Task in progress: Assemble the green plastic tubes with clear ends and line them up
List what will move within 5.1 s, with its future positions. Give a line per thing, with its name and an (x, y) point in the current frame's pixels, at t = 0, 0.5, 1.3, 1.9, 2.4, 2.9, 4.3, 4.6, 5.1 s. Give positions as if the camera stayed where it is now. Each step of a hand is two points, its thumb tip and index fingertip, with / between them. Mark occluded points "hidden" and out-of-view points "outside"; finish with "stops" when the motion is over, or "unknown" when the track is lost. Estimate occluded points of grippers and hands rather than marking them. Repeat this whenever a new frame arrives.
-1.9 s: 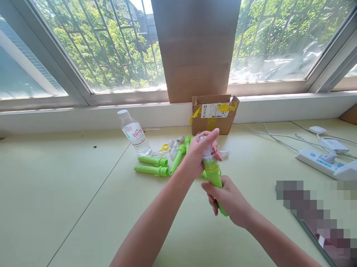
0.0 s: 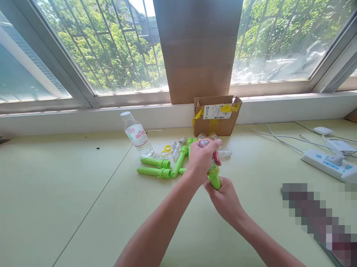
green plastic tube: (215, 181) (215, 189) (215, 187) (245, 158) (241, 158) (239, 159) (236, 156) (236, 157) (237, 161)
clear plastic cap: (208, 151) (206, 161) (208, 159) (241, 140) (236, 143) (233, 144) stops
left hand: (224, 138)/(214, 155) (224, 144)/(208, 159) (228, 148)/(209, 161) (232, 193)/(233, 188) (226, 200)/(225, 199) (225, 199)/(224, 200) (224, 197)/(223, 195) (224, 198)/(223, 196) (226, 204)/(225, 204)
right hand: (205, 183)/(220, 190) (198, 196)/(214, 203) (200, 196)/(215, 199) (241, 163)/(240, 167) (241, 162)/(244, 155) (239, 160)/(240, 155) (238, 159)/(238, 156) (239, 160)/(239, 156) (233, 160)/(234, 153)

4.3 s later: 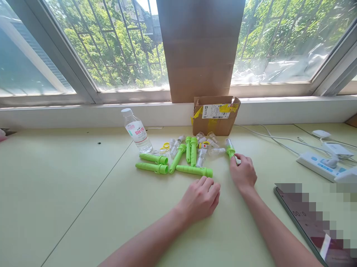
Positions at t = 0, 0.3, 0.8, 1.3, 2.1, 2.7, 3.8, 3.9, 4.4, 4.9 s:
green plastic tube: (195, 171) (195, 171) (195, 171) (192, 168) (215, 166) (225, 160) (223, 158) (223, 158) (220, 157) (205, 164)
yellow plastic ring: (200, 145) (200, 145) (200, 145) (200, 145) (200, 145) (200, 145) hidden hidden (208, 141) (199, 150)
left hand: (218, 194)/(217, 192) (218, 194)/(217, 193) (220, 200)/(218, 200) (217, 198)/(218, 199) (219, 202)/(224, 191) (212, 168)/(213, 165) (206, 142)/(206, 141) (205, 143)/(205, 143) (210, 144)/(209, 144) (197, 150)/(201, 153)
right hand: (235, 158)/(235, 155) (236, 159)/(236, 155) (230, 159)/(231, 153) (209, 174)/(209, 168) (228, 172)/(232, 164) (219, 165)/(223, 163) (219, 165)/(220, 163) (218, 165)/(220, 163) (217, 165)/(217, 164) (211, 174)/(207, 165)

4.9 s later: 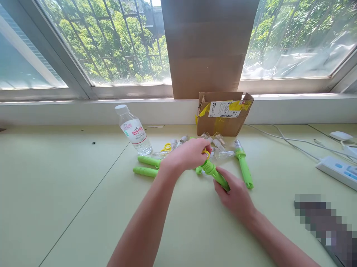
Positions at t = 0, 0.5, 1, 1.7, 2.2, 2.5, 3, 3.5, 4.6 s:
green plastic tube: (216, 174) (217, 173) (223, 172) (222, 173) (222, 171) (222, 172) (222, 173) (223, 171) (220, 173)
yellow plastic ring: (206, 154) (207, 154) (215, 157) (212, 159) (211, 155) (212, 155) (214, 157) (215, 157) (209, 158)
left hand: (204, 155)/(209, 158) (209, 152)/(207, 153) (213, 152)/(211, 158) (209, 157)/(207, 167) (215, 162)/(212, 164) (211, 164)/(206, 167) (211, 165)/(207, 168) (212, 161)/(208, 164) (209, 165)/(212, 158)

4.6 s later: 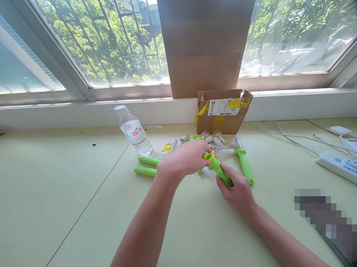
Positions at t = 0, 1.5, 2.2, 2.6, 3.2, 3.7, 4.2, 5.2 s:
green plastic tube: (220, 171) (221, 170) (221, 169) (222, 169) (227, 167) stops
yellow plastic ring: (208, 156) hidden (212, 154) (214, 154) (220, 151) stops
right hand: (220, 177)/(215, 165) (223, 175)/(217, 165) (223, 174)/(218, 164) (222, 174)/(218, 164) (221, 173)/(221, 162) (224, 172)/(225, 163) (227, 169)/(223, 169) (222, 171)/(223, 168)

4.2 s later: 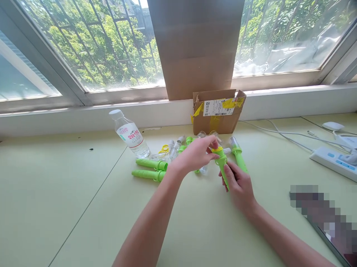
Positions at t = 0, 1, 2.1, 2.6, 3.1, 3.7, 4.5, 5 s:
yellow plastic ring: (218, 150) (215, 151) (218, 150) (217, 149) (216, 149) (213, 151) (212, 151) (209, 152)
right hand: (223, 169)/(220, 169) (219, 171)/(220, 167) (224, 167)/(221, 170) (221, 168)/(220, 169) (224, 165)/(219, 171) (220, 168)/(220, 173) (219, 170)/(220, 170) (221, 168)/(216, 175)

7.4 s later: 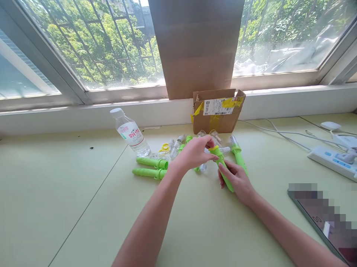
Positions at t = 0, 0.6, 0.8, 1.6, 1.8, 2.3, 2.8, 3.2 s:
right hand: (220, 166)/(218, 172) (223, 164)/(221, 164) (221, 167)/(222, 165) (221, 167)/(220, 167) (221, 166)/(219, 167) (220, 168)/(220, 166) (222, 165)/(218, 171) (221, 167)/(220, 167)

